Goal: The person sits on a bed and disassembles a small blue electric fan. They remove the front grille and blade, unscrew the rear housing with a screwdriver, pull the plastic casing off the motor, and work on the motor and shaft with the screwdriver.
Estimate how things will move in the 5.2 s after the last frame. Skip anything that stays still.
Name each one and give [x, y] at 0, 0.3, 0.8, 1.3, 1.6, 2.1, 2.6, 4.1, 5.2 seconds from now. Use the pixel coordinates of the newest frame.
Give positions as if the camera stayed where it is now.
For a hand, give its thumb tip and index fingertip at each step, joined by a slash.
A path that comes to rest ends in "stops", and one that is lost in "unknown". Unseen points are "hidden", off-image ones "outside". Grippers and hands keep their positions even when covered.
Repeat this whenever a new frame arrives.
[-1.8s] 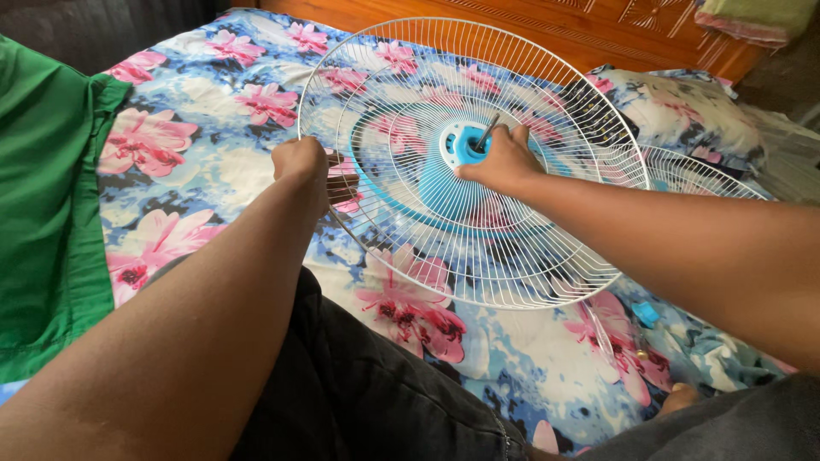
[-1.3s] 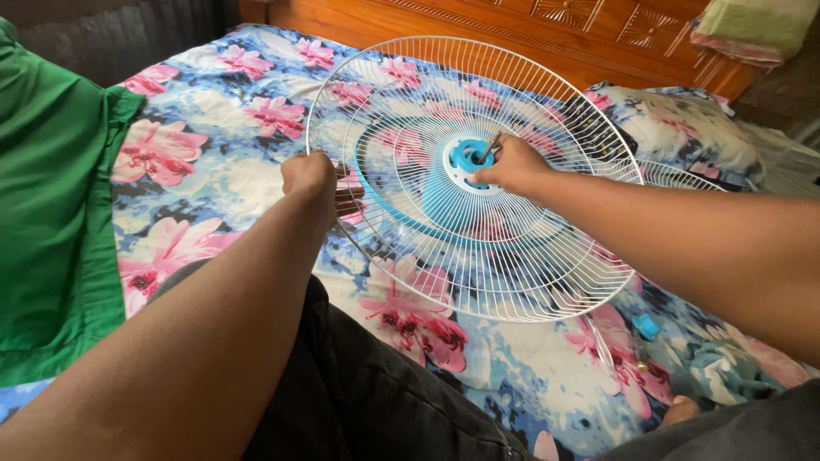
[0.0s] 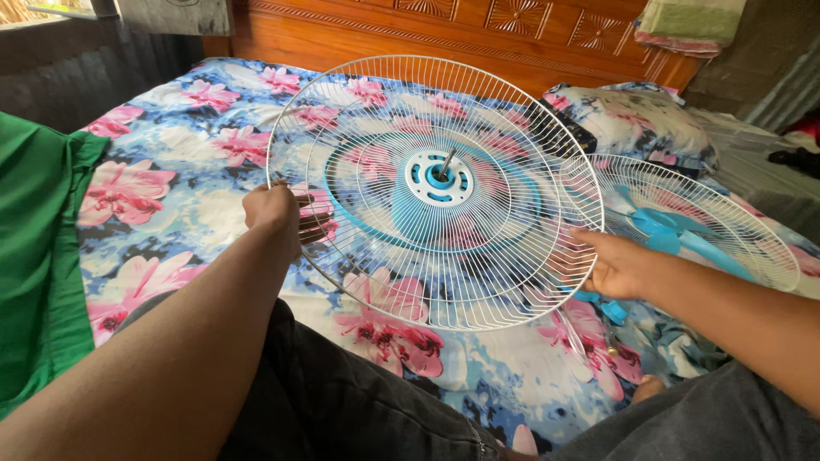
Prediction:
white wire fan grille with open hub: [438, 182] [435, 177] [459, 140] [462, 136] [469, 137] [498, 142] [585, 125] [689, 217] [689, 217]
blue fan motor housing: [425, 209] [425, 209] [425, 209] [425, 209] [425, 209] [425, 209] [425, 209] [465, 223] [448, 245]
left hand: [279, 190]/[281, 183] [271, 192]/[279, 189] [267, 185]/[271, 176] [267, 181]/[270, 169] [270, 178]/[274, 172] [261, 138]/[311, 139] [352, 172]/[370, 180] [440, 226]/[419, 226] [435, 191]/[430, 180]
right hand: [571, 233]/[560, 246] [586, 222]/[574, 229] [630, 199]/[619, 203] [638, 193]/[626, 195] [635, 184]/[620, 191] [661, 195]/[631, 188] [693, 185]/[662, 184] [465, 239]/[474, 235] [532, 275]/[538, 284]

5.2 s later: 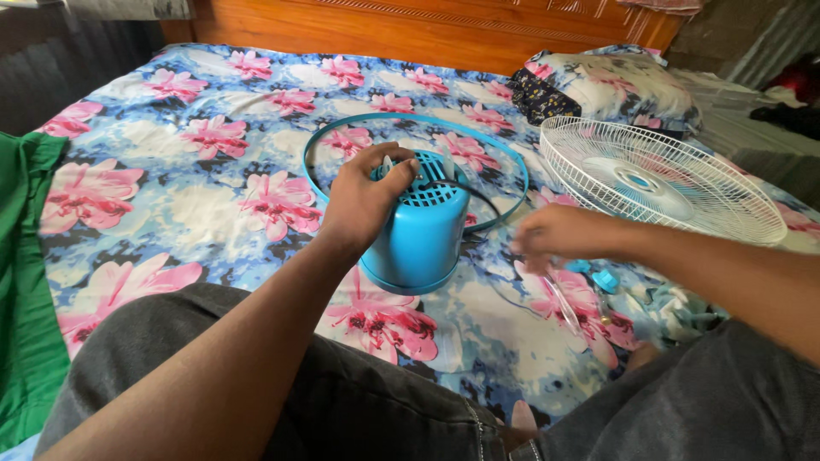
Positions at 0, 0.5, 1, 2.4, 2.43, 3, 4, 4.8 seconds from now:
blue fan motor housing: [416, 225] [407, 223] [412, 230] [411, 228] [409, 227] [406, 227] [403, 231] [396, 227]
tester screwdriver with gold cap: [602, 309] [575, 256] [550, 206] [433, 105] [429, 105] [396, 124] [412, 88] [403, 98]
left hand: [410, 168]/[406, 158] [416, 158]/[396, 161] [432, 189]/[411, 169] [406, 170]/[412, 168] [401, 168]/[407, 166] [399, 166]/[404, 164] [402, 175]/[410, 171] [398, 165]/[403, 167]
right hand: [518, 250]/[524, 258] [576, 310]/[564, 299] [557, 179]/[557, 176] [449, 55]/[444, 48] [444, 57]/[438, 49] [400, 5]/[397, 42] [446, 6]/[425, 30] outside/[421, 24]

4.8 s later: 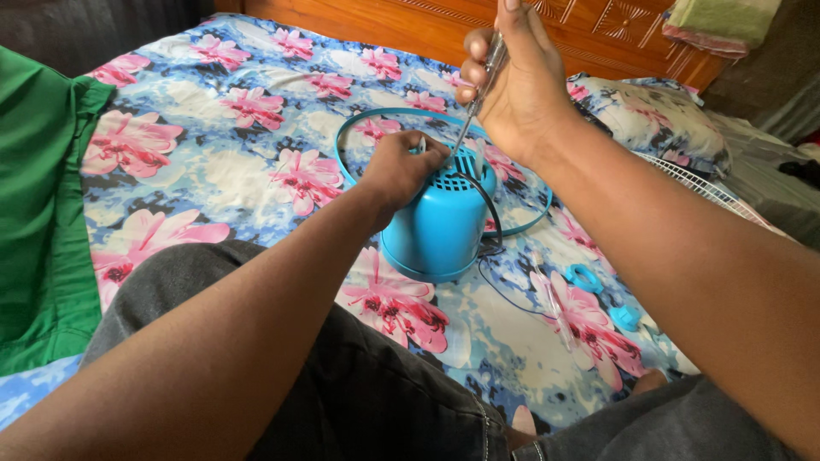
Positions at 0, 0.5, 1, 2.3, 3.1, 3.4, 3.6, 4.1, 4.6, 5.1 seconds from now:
blue fan motor housing: [436, 218] [438, 220] [440, 220] [436, 217] [454, 225] [438, 216] stops
tester screwdriver with gold cap: [480, 90] [478, 95] [485, 87] [481, 83] [499, 86] [505, 78] [572, 68] [465, 131] [464, 139] [547, 112]
left hand: [444, 158]/[448, 161] [447, 164]/[453, 162] [447, 159]/[453, 162] [446, 154]/[448, 157] [470, 178]/[464, 166] [445, 161]/[442, 159] [439, 150]/[435, 153] [434, 131]/[423, 152] [438, 127]/[423, 155] [438, 126]/[424, 146]
right hand: outside/[499, 24] outside/[499, 31] outside/[501, 17] [521, 5]/[502, 20] [541, 2]/[502, 28] outside/[536, 24] outside/[577, 9] [436, 159]/[452, 148] [436, 161]/[449, 155] [513, 109]/[515, 115]

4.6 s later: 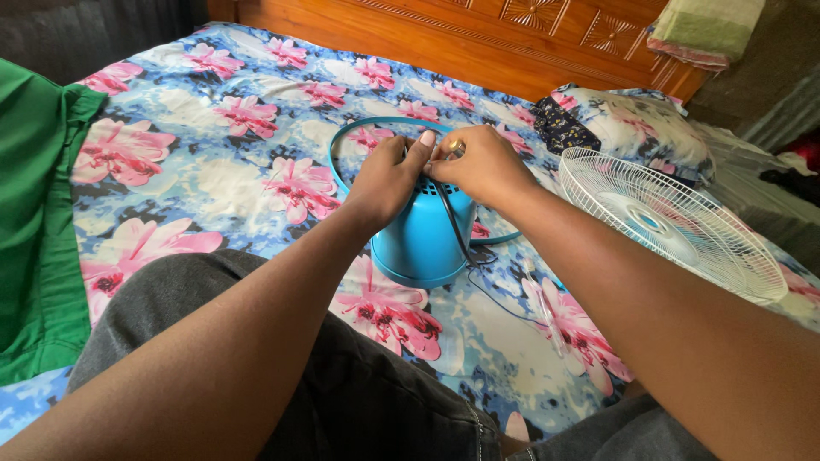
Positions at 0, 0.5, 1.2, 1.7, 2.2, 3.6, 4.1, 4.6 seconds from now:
tester screwdriver with gold cap: [456, 149] [537, 122] [594, 282] [669, 303] [669, 301] hidden [625, 302] [597, 297]
left hand: [429, 137]/[416, 164] [429, 136]/[416, 155] [439, 143]/[426, 156] [438, 143]/[425, 157] [438, 143]/[425, 156] [444, 145]/[429, 152] [439, 141]/[424, 153] [434, 138]/[422, 150]
right hand: [428, 171]/[441, 164] [504, 119]/[506, 124] [551, 282]/[559, 286] [609, 284]/[621, 293] [608, 291]/[623, 299] [726, 307]/[730, 302] [576, 306]/[578, 307] [532, 294]/[558, 301]

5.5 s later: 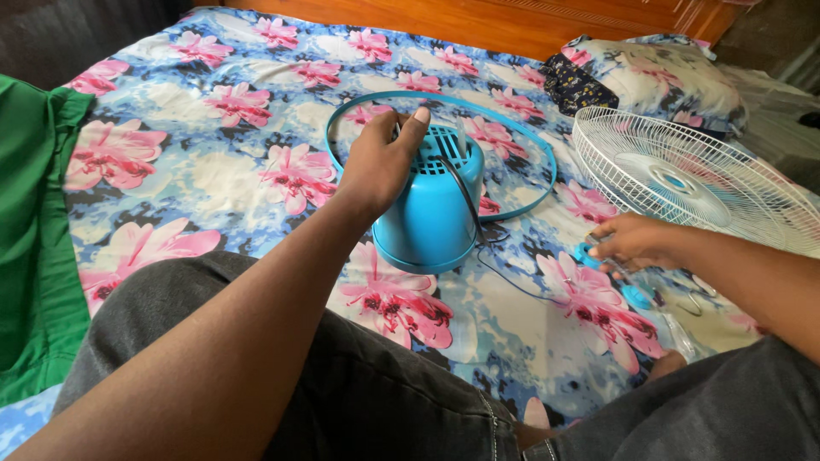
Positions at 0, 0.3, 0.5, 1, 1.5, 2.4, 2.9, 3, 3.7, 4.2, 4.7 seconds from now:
blue fan motor housing: [429, 205] [430, 208] [433, 210] [450, 204] [460, 196] [444, 266] [443, 267] [444, 264] [438, 264] [446, 259] [449, 265]
left hand: [422, 114]/[412, 135] [427, 116]/[415, 136] [434, 117]/[419, 142] [390, 152]/[410, 191] [390, 151]/[429, 176] [452, 202]/[407, 213] [446, 197]/[405, 215] [446, 195]/[407, 214] [444, 193]/[414, 213] [405, 182]/[413, 229] [438, 201]/[439, 229]
right hand: [596, 252]/[593, 244] [571, 241]/[576, 224] [540, 194]/[542, 172] [461, 208]/[485, 138] [557, 133]/[489, 154] [473, 239]/[454, 255] [445, 241]/[453, 234] [444, 240]/[456, 235] [449, 249]/[453, 237] [468, 228]/[460, 248] [480, 201]/[452, 231]

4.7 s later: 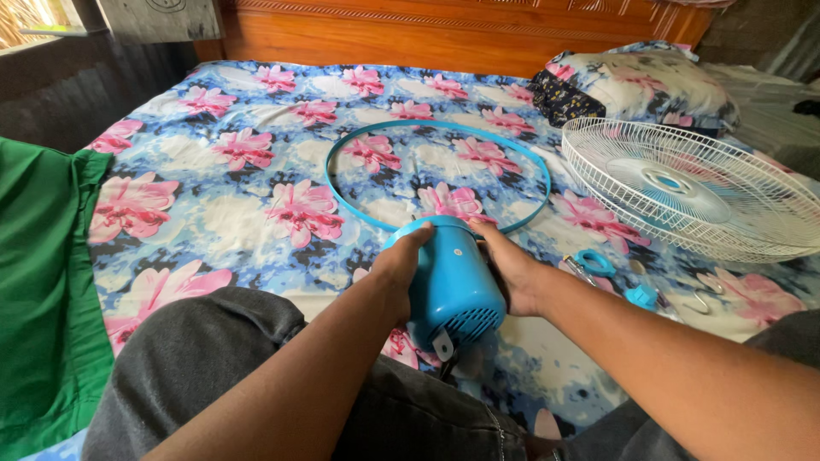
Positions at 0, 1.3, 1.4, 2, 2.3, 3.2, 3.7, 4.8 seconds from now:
blue fan motor housing: [450, 284] [439, 272] [431, 265] [436, 269] stops
tester screwdriver with gold cap: [583, 271] [547, 171] [527, 173] [469, 217] [479, 212] [491, 174] [477, 226] [468, 229]
left hand: [433, 223]/[439, 249] [429, 216]/[396, 249] [413, 205]/[422, 245] [416, 210]/[439, 248] [421, 211]/[432, 248] [426, 214]/[432, 256] [428, 212]/[433, 253] [428, 213]/[431, 249]
right hand: [474, 220]/[451, 251] [537, 185]/[545, 165] [514, 178]/[526, 161] [460, 223]/[483, 214] [465, 217]/[464, 207] [480, 172]/[481, 170] [457, 226]/[448, 221] [445, 229]/[436, 227]

